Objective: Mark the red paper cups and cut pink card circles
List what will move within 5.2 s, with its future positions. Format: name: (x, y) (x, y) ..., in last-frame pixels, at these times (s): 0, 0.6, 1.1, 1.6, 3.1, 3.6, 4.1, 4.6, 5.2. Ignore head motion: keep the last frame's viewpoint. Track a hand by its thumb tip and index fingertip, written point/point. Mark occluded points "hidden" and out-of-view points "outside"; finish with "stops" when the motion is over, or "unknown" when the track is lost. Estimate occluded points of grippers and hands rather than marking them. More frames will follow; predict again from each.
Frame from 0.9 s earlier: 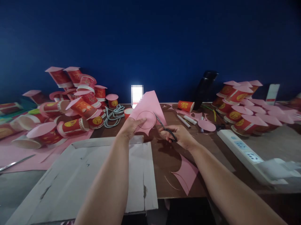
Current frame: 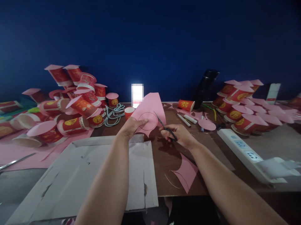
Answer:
pink card sheet with traced circle: (150, 112) (150, 112) (150, 113) (150, 113) (151, 113) (152, 113) (152, 114) (153, 115) (154, 117)

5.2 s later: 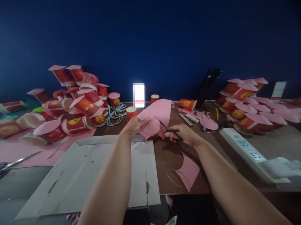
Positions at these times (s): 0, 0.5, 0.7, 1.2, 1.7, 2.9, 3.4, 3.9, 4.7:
pink card sheet with traced circle: (156, 116) (156, 116) (157, 116) (157, 117) (158, 117) (168, 107) (161, 111) (161, 112) (160, 113)
black-handled scissors: (168, 130) (169, 130) (169, 130) (169, 130) (169, 131) (171, 122) (165, 127) stops
left hand: (150, 119)/(151, 118) (151, 120)/(151, 118) (151, 120)/(151, 118) (151, 120)/(151, 119) (150, 120)/(151, 118) (152, 109)/(154, 113) (155, 113)/(153, 116) stops
right hand: (165, 134)/(163, 134) (165, 134)/(164, 136) (165, 135)/(164, 136) (166, 136)/(164, 136) (166, 136)/(165, 136) (165, 123)/(163, 123) (159, 129)/(158, 129) (161, 127)/(159, 130) (161, 127)/(163, 132)

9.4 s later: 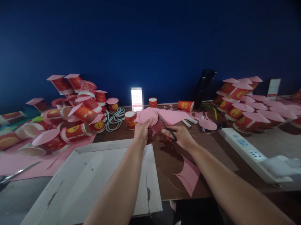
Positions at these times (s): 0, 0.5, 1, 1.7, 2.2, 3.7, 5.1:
right hand: (162, 131)/(162, 133) (162, 130)/(163, 134) (162, 130)/(162, 132) (160, 133)/(157, 125) (161, 132)/(161, 133) (162, 132)/(164, 136) (162, 131)/(163, 134)

